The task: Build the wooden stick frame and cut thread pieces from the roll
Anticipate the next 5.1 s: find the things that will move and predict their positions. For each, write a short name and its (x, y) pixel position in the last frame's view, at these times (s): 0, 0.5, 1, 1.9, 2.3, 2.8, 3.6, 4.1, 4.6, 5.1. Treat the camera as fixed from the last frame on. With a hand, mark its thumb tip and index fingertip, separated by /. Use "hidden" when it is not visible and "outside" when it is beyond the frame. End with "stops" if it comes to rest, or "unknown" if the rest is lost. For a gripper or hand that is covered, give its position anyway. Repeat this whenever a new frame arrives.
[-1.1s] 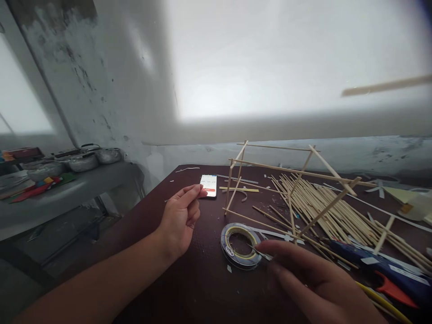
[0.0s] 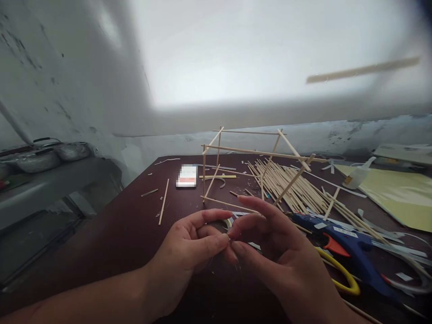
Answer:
small thin strip of tape: (229, 237) (231, 236) (232, 238) (228, 238) (232, 241) (228, 217) (233, 235) (231, 239) (231, 243) (226, 241)
left hand: (233, 232)/(232, 214) (234, 234)/(236, 220) (232, 235)/(233, 227) (228, 233)/(225, 243) (233, 240)/(231, 250) (205, 213)/(203, 221) (180, 221)/(203, 201) (229, 242)/(228, 241) (237, 244)/(231, 255) (222, 239)/(225, 258)
right hand: (235, 239)/(243, 199) (236, 237)/(242, 200) (241, 230)/(244, 200) (242, 237)/(240, 205) (234, 235)/(235, 210) (251, 210)/(255, 194) (232, 232)/(232, 212) (233, 229)/(232, 208) (236, 235)/(230, 215) (239, 231)/(234, 212)

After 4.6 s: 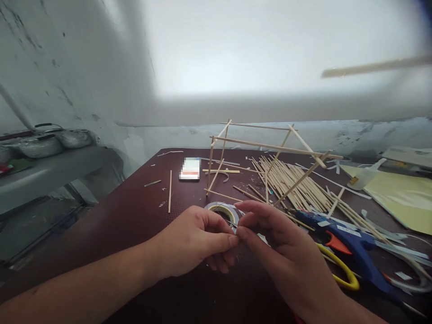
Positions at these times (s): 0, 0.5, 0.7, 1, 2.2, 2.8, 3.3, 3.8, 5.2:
small thin strip of tape: (237, 235) (232, 233) (232, 222) (218, 212) (234, 229) (236, 231) (237, 235) (235, 233) (238, 232)
left hand: (243, 237)/(235, 247) (228, 231)/(230, 249) (218, 209)/(221, 224) (206, 196)/(213, 203) (236, 222)/(240, 238) (233, 225)/(235, 240) (237, 239)/(240, 254) (235, 237)/(232, 253) (239, 231)/(237, 254)
right hand: (241, 227)/(237, 208) (246, 224)/(241, 205) (249, 221)/(244, 210) (241, 241)/(234, 228) (234, 235)/(237, 202) (241, 233)/(244, 207) (250, 235)/(245, 208) (250, 240)/(248, 208) (247, 237)/(244, 215)

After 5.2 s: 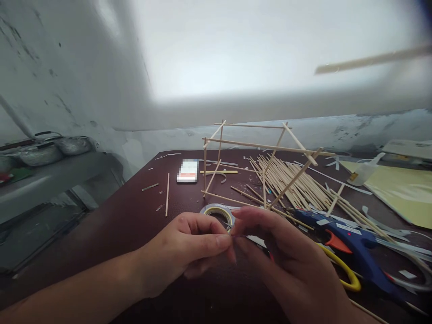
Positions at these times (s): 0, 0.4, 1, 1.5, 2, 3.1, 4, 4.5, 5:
left hand: (232, 233)/(230, 257) (233, 186)/(243, 204) (222, 183)/(230, 194) (212, 180)/(222, 190) (201, 179)/(209, 184) (193, 184)/(201, 192) (199, 189)/(208, 200) (197, 185)/(204, 192) (180, 180)/(180, 181)
right hand: (241, 240)/(236, 217) (227, 276)/(213, 241) (216, 270)/(203, 238) (222, 255)/(203, 236) (217, 267)/(198, 233) (206, 262)/(203, 237) (204, 276)/(204, 215) (209, 258)/(207, 217) (234, 226)/(230, 205)

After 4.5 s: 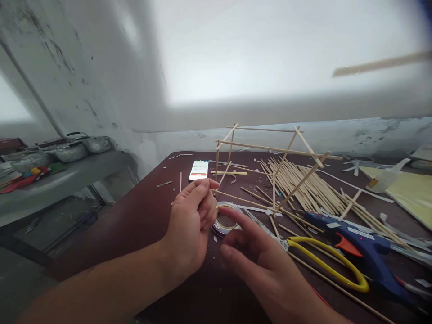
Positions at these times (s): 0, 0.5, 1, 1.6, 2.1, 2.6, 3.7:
left hand: (211, 182)/(218, 187) (196, 177)/(197, 177) (186, 170)/(187, 169) (178, 164)/(179, 164) (155, 205)/(154, 210) (233, 216)/(237, 222) (230, 217)/(229, 225)
right hand: (221, 245)/(219, 211) (244, 219)/(240, 201) (253, 209)/(246, 197) (258, 211)/(247, 199) (234, 244)/(217, 227) (241, 232)/(235, 198) (271, 237)/(266, 224)

